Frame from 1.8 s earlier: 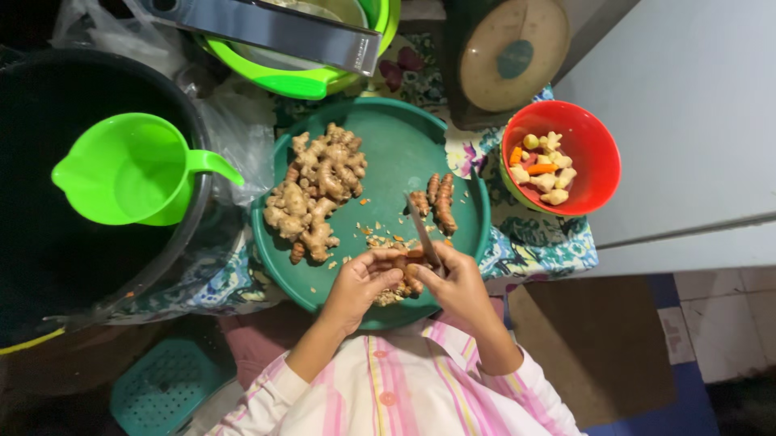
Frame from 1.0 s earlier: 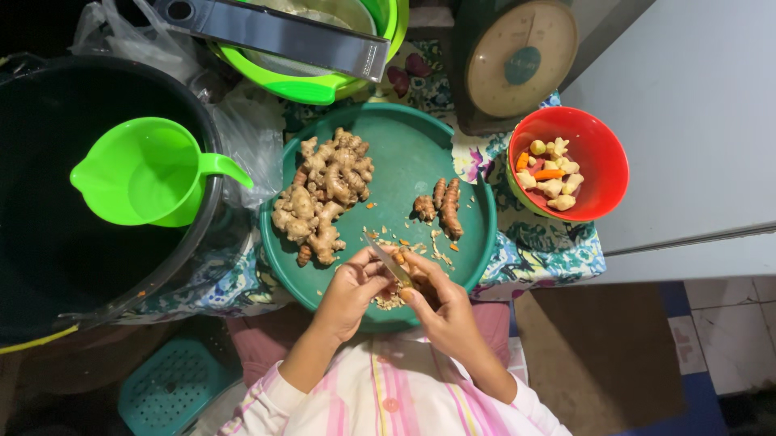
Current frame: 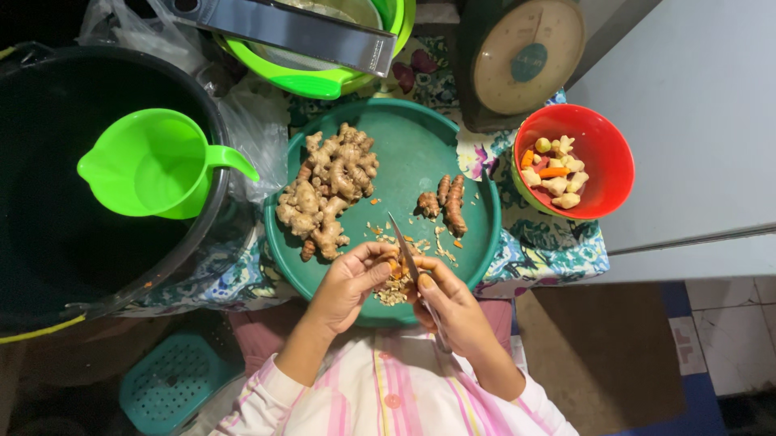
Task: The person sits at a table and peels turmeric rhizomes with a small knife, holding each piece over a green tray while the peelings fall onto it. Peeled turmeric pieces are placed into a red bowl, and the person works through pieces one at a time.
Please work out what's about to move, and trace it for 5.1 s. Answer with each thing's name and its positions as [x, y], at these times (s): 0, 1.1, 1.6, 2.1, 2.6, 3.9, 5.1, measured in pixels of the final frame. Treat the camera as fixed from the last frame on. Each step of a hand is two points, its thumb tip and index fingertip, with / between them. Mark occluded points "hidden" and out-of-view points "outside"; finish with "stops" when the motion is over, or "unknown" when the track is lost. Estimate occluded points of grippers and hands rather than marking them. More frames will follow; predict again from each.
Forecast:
small paring knife: [412, 268] [472, 287] [516, 308] [543, 303] [555, 305] [586, 317] [613, 343]
turmeric rhizome piece: [395, 264] [463, 277] [504, 290] [535, 291] [550, 297] [588, 303] [598, 316]
left hand: [388, 269]/[392, 251] [463, 292]/[468, 273] [493, 309]/[502, 278] [531, 303]/[534, 280] [545, 306]/[548, 289] [575, 317]/[575, 296] [590, 341]/[589, 307]
right hand: [422, 281]/[411, 264] [483, 299]/[469, 280] [522, 328]/[520, 295] [552, 320]/[551, 299] [563, 314]/[554, 297] [591, 329]/[583, 307] [623, 362]/[621, 338]

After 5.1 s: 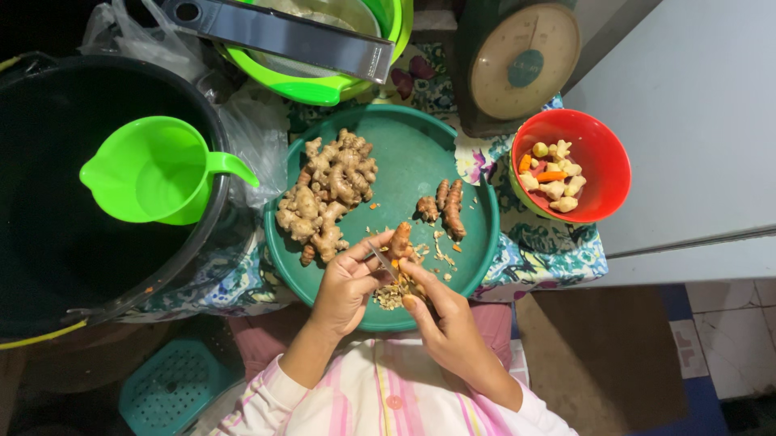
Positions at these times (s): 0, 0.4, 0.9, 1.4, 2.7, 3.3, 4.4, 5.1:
small paring knife: [393, 271] [387, 273] [392, 283] [371, 283] [426, 268] [411, 289] [471, 263] [480, 267]
turmeric rhizome piece: [400, 245] [394, 250] [376, 263] [368, 256] [395, 277] [402, 257] [452, 247] [467, 254]
left hand: [387, 276]/[392, 234] [382, 283]/[387, 243] [361, 288]/[367, 231] [367, 286]/[357, 233] [376, 289]/[383, 270] [388, 256]/[390, 237] [441, 253]/[444, 231] [455, 260]/[460, 237]
right hand: [406, 297]/[404, 264] [401, 302]/[395, 271] [403, 301]/[393, 275] [385, 309]/[384, 278] [409, 280]/[404, 272] [428, 311]/[424, 274] [482, 282]/[479, 255] [493, 284]/[490, 255]

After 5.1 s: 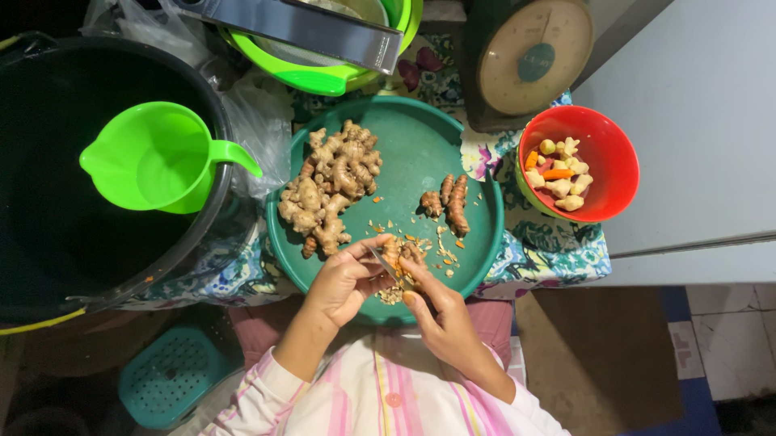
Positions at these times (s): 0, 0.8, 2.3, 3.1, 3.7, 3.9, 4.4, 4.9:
small paring knife: [394, 274] [406, 277] [417, 283] [421, 278] [431, 277] [433, 271] [432, 270] [447, 276]
turmeric rhizome piece: [393, 258] [402, 273] [394, 269] [415, 260] [422, 262] [429, 271] [429, 277] [426, 268]
left hand: [378, 265]/[387, 238] [392, 276]/[400, 255] [380, 273]/[385, 242] [407, 266]/[415, 242] [416, 267]/[424, 243] [426, 277]/[432, 251] [426, 281]/[433, 261] [416, 275]/[428, 245]
right hand: [408, 293]/[406, 261] [416, 296]/[414, 269] [423, 294]/[416, 265] [439, 300]/[433, 269] [448, 299]/[441, 267] [444, 292]/[439, 269] [442, 286]/[437, 262] [456, 291]/[449, 260]

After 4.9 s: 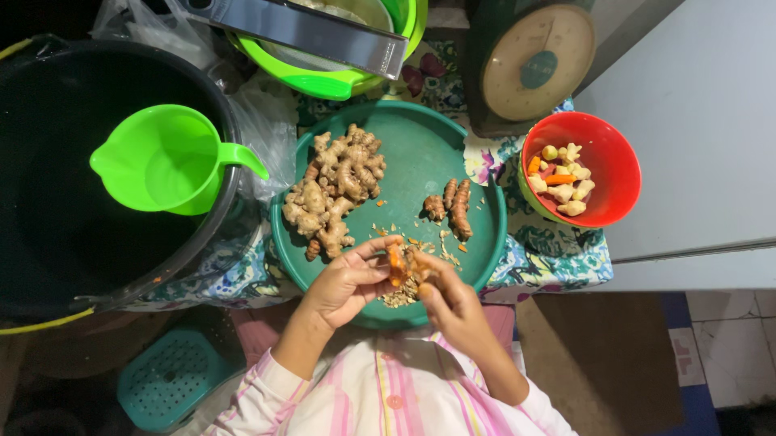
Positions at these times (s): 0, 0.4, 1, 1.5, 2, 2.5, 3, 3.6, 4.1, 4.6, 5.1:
small paring knife: [415, 271] [408, 286] [409, 274] [419, 261] [442, 243] [421, 266] [426, 257] [433, 267] [440, 260] [467, 255] [441, 277]
turmeric rhizome piece: [395, 263] [404, 258] [408, 257] [417, 263] [430, 258] [415, 242] [417, 241] [422, 251] [434, 269] [433, 261] [430, 255]
left hand: [384, 270]/[398, 239] [392, 270]/[406, 240] [395, 269]/[408, 241] [407, 266]/[418, 242] [421, 260]/[428, 237] [403, 238]/[410, 225] [409, 241]/[417, 228] [412, 253]/[422, 238] [424, 261]/[435, 249] [423, 257]/[429, 241] [421, 252]/[426, 239]
right hand: [423, 286]/[418, 254] [421, 307]/[417, 274] [425, 293]/[421, 265] [432, 282]/[428, 256] [453, 256]/[445, 233] [437, 287]/[436, 253] [441, 280]/[440, 253] [448, 287]/[442, 256] [450, 280]/[446, 256] [476, 256]/[459, 261] [457, 298]/[451, 264]

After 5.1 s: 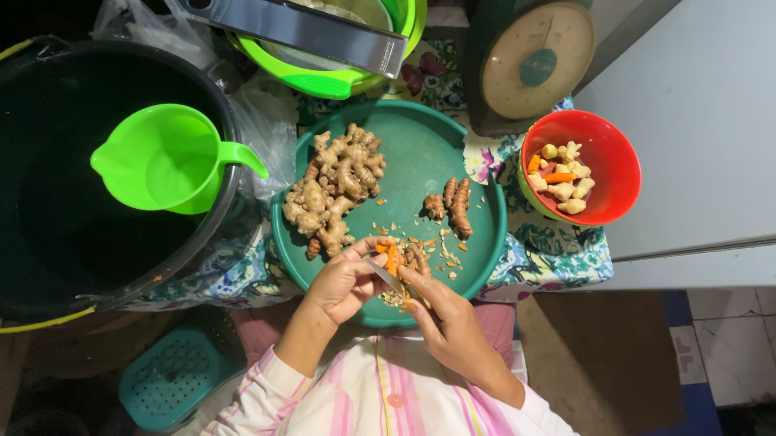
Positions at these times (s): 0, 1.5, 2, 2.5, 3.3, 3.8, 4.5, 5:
small paring knife: [394, 282] [416, 267] [446, 255] [415, 258] [424, 248] [437, 248] [447, 249] [449, 250]
turmeric rhizome piece: [390, 259] [414, 273] [411, 265] [398, 242] [418, 233] [429, 229] [439, 235] [444, 249]
left hand: [381, 256]/[386, 243] [406, 271]/[416, 255] [405, 259]/[413, 242] [386, 243]/[391, 225] [408, 230]/[408, 217] [417, 232]/[422, 215] [425, 242]/[432, 220] [435, 253]/[442, 230]
right hand: [411, 305]/[404, 269] [431, 288]/[429, 262] [452, 249]/[444, 250] [428, 282]/[423, 247] [443, 271]/[438, 242] [454, 270]/[448, 239] [462, 269]/[455, 236] [462, 270]/[457, 244]

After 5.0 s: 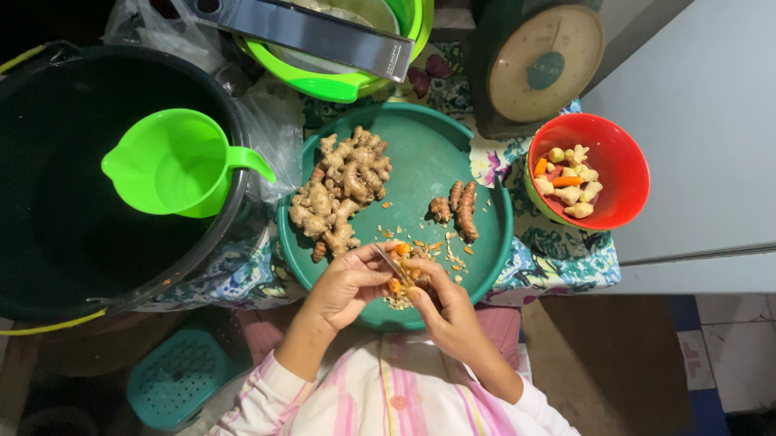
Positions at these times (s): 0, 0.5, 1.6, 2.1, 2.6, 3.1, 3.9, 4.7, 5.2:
small paring knife: [399, 271] [395, 277] [383, 292] [400, 289] [402, 287] [403, 280] [392, 297] [405, 289] [398, 292]
turmeric rhizome piece: [398, 269] [393, 283] [385, 268] [393, 267] [398, 278] [399, 286] [388, 269] [392, 285] [395, 291]
left hand: [387, 273]/[397, 248] [384, 283]/[394, 263] [371, 272]/[379, 256] [381, 275]/[390, 258] [384, 282]/[393, 261] [390, 284]/[394, 269] [375, 272]/[382, 252] [380, 283]/[390, 265] [383, 289]/[394, 270]
right hand: [411, 292]/[407, 265] [404, 293]/[398, 270] [400, 315]/[395, 283] [415, 310]/[411, 277] [415, 308]/[410, 275] [413, 297]/[409, 271] [414, 321]/[409, 287] [418, 312]/[408, 283] [413, 318]/[406, 287]

